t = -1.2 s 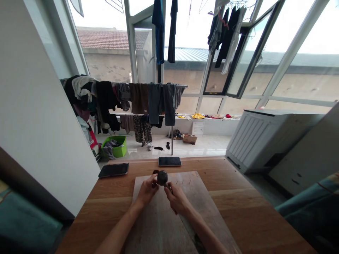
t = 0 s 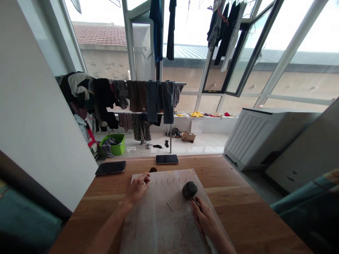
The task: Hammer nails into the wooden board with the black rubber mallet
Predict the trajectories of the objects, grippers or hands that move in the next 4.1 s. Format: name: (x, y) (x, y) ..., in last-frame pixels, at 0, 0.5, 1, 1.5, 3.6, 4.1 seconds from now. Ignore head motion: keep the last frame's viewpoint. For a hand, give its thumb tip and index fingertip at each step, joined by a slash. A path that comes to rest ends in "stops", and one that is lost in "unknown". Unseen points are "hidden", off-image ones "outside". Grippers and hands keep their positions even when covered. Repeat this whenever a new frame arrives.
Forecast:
black rubber mallet: (190, 190) (189, 191) (189, 190) (163, 178) hidden (168, 189)
metal nail: (169, 206) (169, 206) (169, 206) hidden (145, 183) (144, 183)
right hand: (191, 201)/(188, 203) (191, 200)/(188, 203) (191, 201)/(189, 203) (163, 186)/(163, 191) unknown

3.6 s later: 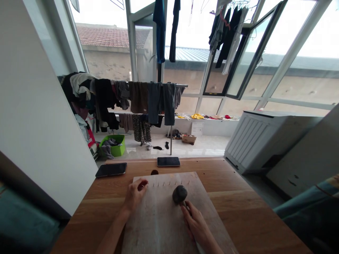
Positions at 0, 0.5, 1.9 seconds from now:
black rubber mallet: hidden (171, 192) (149, 181)

